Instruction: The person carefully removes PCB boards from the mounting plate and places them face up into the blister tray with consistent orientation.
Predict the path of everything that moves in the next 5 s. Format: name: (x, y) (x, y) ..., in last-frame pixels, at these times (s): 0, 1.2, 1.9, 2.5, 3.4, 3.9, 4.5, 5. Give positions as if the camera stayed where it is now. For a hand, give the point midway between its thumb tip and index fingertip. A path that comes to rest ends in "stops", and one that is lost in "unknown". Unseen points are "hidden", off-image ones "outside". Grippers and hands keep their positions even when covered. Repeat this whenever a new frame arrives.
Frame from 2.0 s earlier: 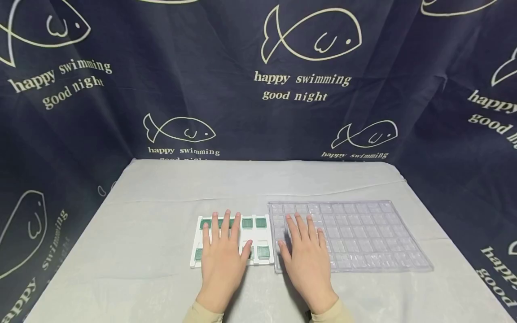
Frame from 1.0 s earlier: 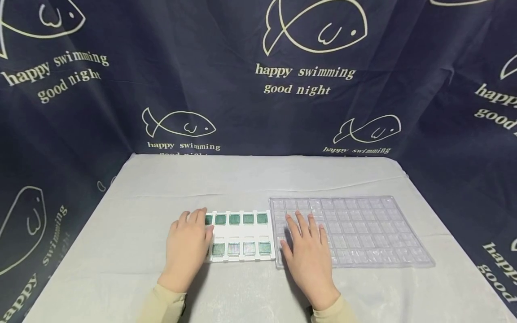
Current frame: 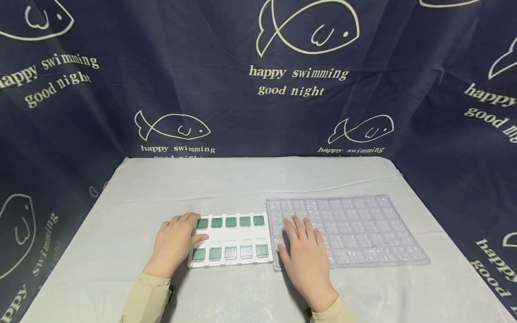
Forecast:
small green square PCB: (258, 220) (259, 221) (259, 221) (259, 221) (259, 221) (261, 218) (267, 213) (272, 207)
right hand: (287, 233) (263, 223) (262, 224) (261, 225) (261, 224) (264, 221) (270, 216) (276, 209)

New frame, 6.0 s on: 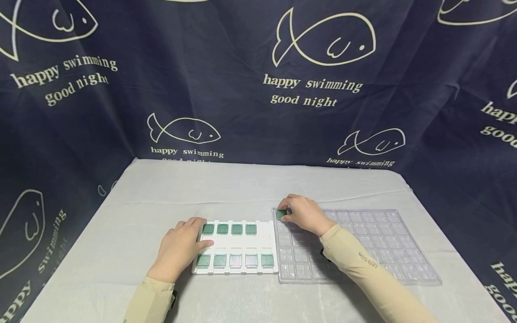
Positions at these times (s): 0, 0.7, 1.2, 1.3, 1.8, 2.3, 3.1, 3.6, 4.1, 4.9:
right hand: (285, 217) (285, 217) (285, 217) (286, 217) (285, 217) (285, 217) (286, 218) (278, 218) (265, 221) (253, 230)

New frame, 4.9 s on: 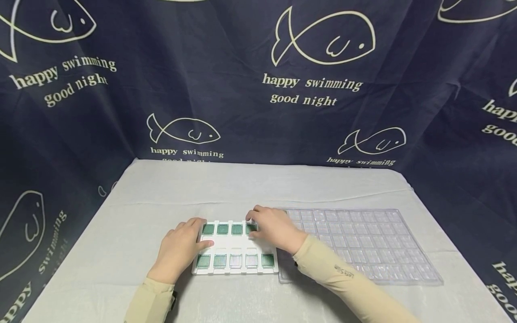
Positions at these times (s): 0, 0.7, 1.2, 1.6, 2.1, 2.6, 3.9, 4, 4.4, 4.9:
small green square PCB: (251, 229) (251, 228) (252, 228) (252, 227) (253, 225) (250, 228) (254, 228) (255, 228) (259, 228) (266, 228)
right hand: (252, 230) (254, 231) (254, 231) (254, 230) (255, 228) (252, 230) (257, 230) (257, 230) (261, 230) (268, 231)

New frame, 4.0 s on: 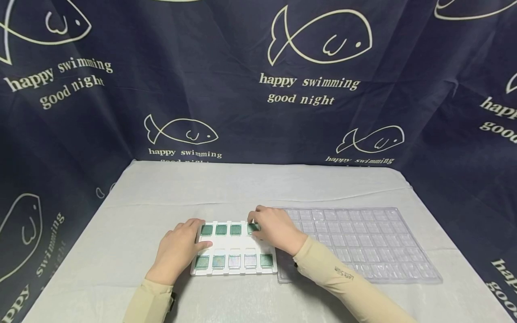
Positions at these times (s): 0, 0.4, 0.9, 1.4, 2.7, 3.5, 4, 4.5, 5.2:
small green square PCB: (254, 228) (258, 228) (264, 228) (272, 227) (282, 225) stops
right hand: (256, 230) (260, 231) (267, 231) (274, 230) (285, 228) stops

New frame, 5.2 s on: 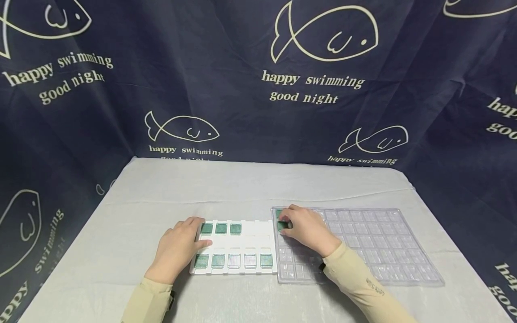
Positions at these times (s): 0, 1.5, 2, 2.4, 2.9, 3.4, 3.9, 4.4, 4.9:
right hand: (286, 228) (279, 244) (273, 254) (270, 260) stops

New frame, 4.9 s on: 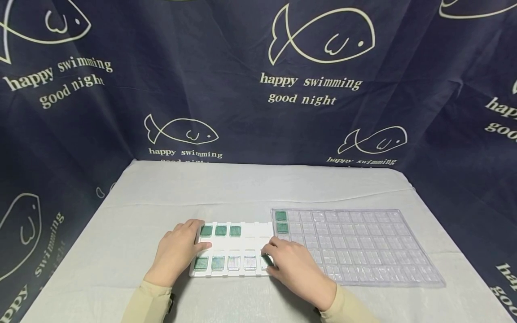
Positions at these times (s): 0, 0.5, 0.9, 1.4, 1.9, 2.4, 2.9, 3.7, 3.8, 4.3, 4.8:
small green square PCB: (267, 261) (267, 259) (269, 257) (271, 254) (274, 249) (276, 246) (279, 242) stops
right hand: (271, 264) (271, 263) (272, 259) (275, 256) (277, 253) (279, 249) (282, 245) (287, 243) stops

